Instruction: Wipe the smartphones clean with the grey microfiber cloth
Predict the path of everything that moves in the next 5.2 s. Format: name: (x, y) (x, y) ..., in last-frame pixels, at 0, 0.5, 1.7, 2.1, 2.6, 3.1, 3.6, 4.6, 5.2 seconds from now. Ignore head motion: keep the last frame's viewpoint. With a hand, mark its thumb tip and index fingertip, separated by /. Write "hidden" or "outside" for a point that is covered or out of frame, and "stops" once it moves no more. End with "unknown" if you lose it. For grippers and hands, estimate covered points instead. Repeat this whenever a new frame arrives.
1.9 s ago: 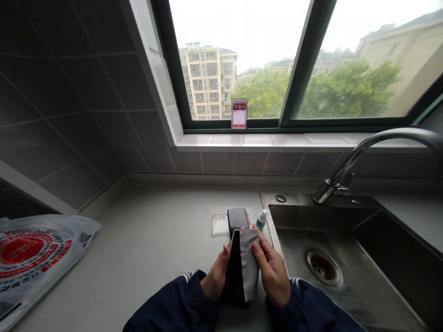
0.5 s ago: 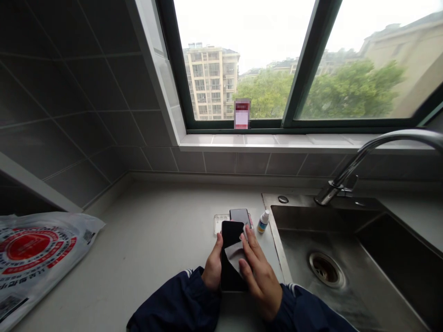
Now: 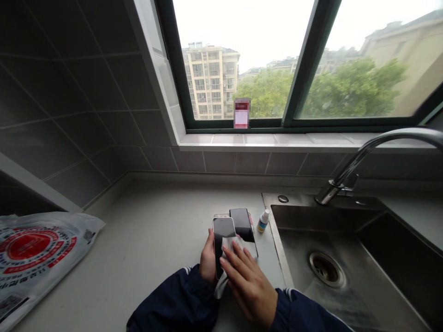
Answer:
lilac smartphone: (226, 249) (228, 251) (233, 255) (223, 247) (224, 245) (225, 239) (225, 241) (228, 238) (227, 236)
grey microfiber cloth: (228, 261) (229, 265) (234, 262) (227, 266) (233, 260) (239, 259) (236, 263) (239, 261) (246, 264)
left hand: (215, 227)/(238, 234) (216, 229)/(239, 240) (215, 233)/(244, 238) (205, 225)/(236, 229) (214, 228)/(234, 224) (216, 227)/(228, 221) (219, 230)/(231, 223) (225, 236)/(231, 224) (218, 227)/(226, 220)
right hand: (236, 279)/(221, 260) (231, 285)/(219, 271) (221, 299)/(222, 254) (231, 283)/(215, 267) (238, 277)/(225, 267) (247, 266)/(239, 257) (244, 275)/(234, 248) (232, 284)/(235, 242) (251, 267)/(241, 244)

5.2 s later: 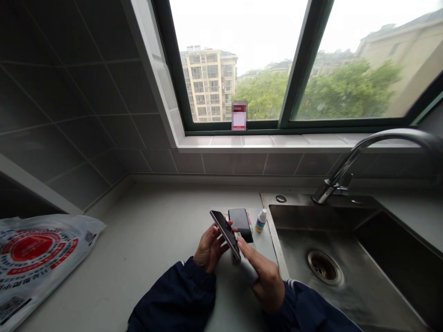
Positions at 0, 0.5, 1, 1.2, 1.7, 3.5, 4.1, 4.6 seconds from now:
lilac smartphone: (226, 235) (225, 239) (222, 239) (213, 235) (221, 246) (217, 244) (221, 247) (216, 246)
grey microfiber cloth: (244, 262) (247, 274) (248, 276) (247, 267) (260, 234) (217, 254) (222, 242) (217, 244)
left hand: (217, 227)/(225, 220) (219, 240)/(226, 217) (213, 237)/(225, 218) (197, 222)/(219, 215) (205, 224)/(235, 227) (204, 225)/(224, 220) (209, 227)/(227, 223) (204, 226)/(220, 221)
right hand: (249, 264)/(239, 243) (248, 244)/(238, 243) (244, 245)/(234, 244) (247, 243)/(239, 243) (260, 232)/(252, 220) (207, 290)/(210, 246) (213, 270)/(216, 234) (208, 272)/(206, 238)

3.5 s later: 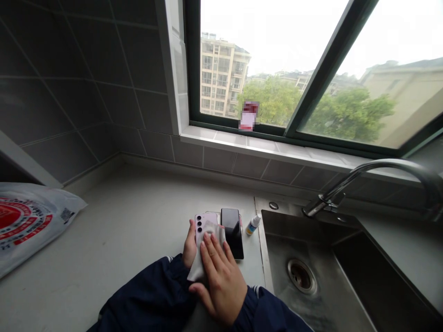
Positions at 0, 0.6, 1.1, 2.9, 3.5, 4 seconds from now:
lilac smartphone: (207, 242) (210, 246) (206, 244) (207, 247) (210, 256) (208, 251)
grey microfiber cloth: (206, 253) (213, 241) (208, 243) (203, 240) (208, 230) (208, 236)
left hand: (196, 221)/(217, 219) (201, 223)/(220, 222) (196, 222)/(214, 219) (198, 232)/(206, 219) (203, 224)/(220, 220) (199, 223)/(212, 216)
right hand: (192, 289)/(200, 243) (200, 268)/(208, 232) (194, 270)/(198, 235) (190, 243)/(194, 217) (205, 222)/(204, 222) (200, 242)/(193, 233)

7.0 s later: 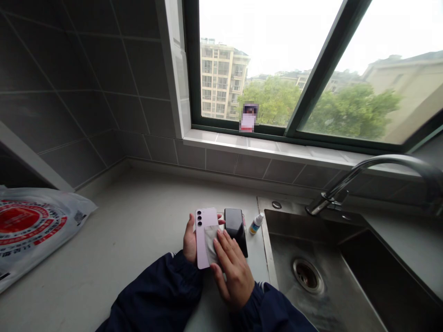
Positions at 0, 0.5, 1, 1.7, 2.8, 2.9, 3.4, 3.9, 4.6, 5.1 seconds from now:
grey microfiber cloth: (215, 243) (219, 241) (218, 241) (212, 252) (214, 249) (214, 248) (214, 250) stops
left hand: (194, 214)/(220, 215) (205, 216)/(224, 218) (207, 218)/(221, 220) (197, 214)/(214, 219) (193, 218)/(215, 219) (190, 216)/(213, 217) (195, 219)/(220, 220) stops
right hand: (217, 263)/(214, 239) (220, 259)/(219, 235) (222, 259)/(216, 238) (214, 272)/(200, 259) (208, 272)/(207, 243) (211, 272)/(206, 247) (208, 272)/(211, 241) (215, 268)/(208, 251) (218, 264)/(212, 248) (210, 276)/(204, 254)

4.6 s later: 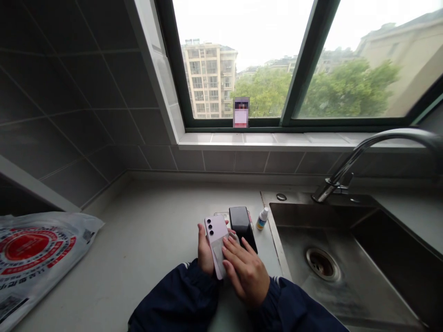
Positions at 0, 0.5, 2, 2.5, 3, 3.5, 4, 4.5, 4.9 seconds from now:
lilac smartphone: (219, 245) (217, 241) (219, 245) (207, 236) (212, 237) (214, 238) (214, 239) (215, 233) (219, 233)
grey microfiber cloth: (224, 251) (223, 254) (222, 249) (217, 252) (216, 252) (218, 258) (221, 254) (229, 247) (226, 246)
left hand: (201, 223)/(225, 223) (200, 222)/(225, 223) (205, 221)/(228, 221) (193, 220)/(212, 215) (199, 221)/(218, 219) (201, 219)/(221, 219) (203, 221)/(222, 221) (207, 218)/(218, 223) (215, 222)/(221, 224)
right hand: (227, 265)/(219, 250) (221, 279)/(212, 258) (229, 263)/(221, 243) (226, 268)/(215, 256) (222, 276)/(208, 263) (223, 275)/(210, 271) (224, 273)/(210, 264) (236, 260)/(225, 247) (236, 261)/(223, 242)

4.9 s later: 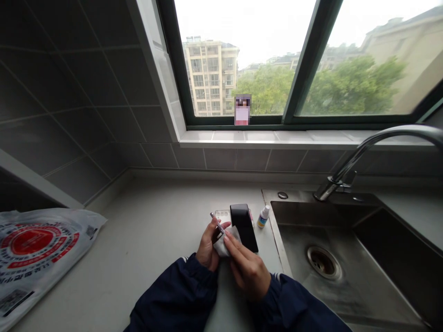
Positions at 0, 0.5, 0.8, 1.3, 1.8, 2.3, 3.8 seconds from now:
lilac smartphone: (220, 230) (214, 229) (223, 237) (234, 249) (226, 237) (234, 245) (234, 243)
grey microfiber cloth: (227, 243) (225, 247) (230, 248) (231, 247) (233, 246) (238, 243) (241, 243)
left hand: (216, 219)/(222, 221) (204, 215)/(216, 217) (216, 221)/(235, 223) (230, 234)/(243, 224) (218, 222)/(238, 221) (229, 233)/(241, 224) (226, 229)/(238, 223)
right hand: (237, 258)/(224, 238) (235, 264)/(223, 246) (224, 276)/(224, 235) unknown

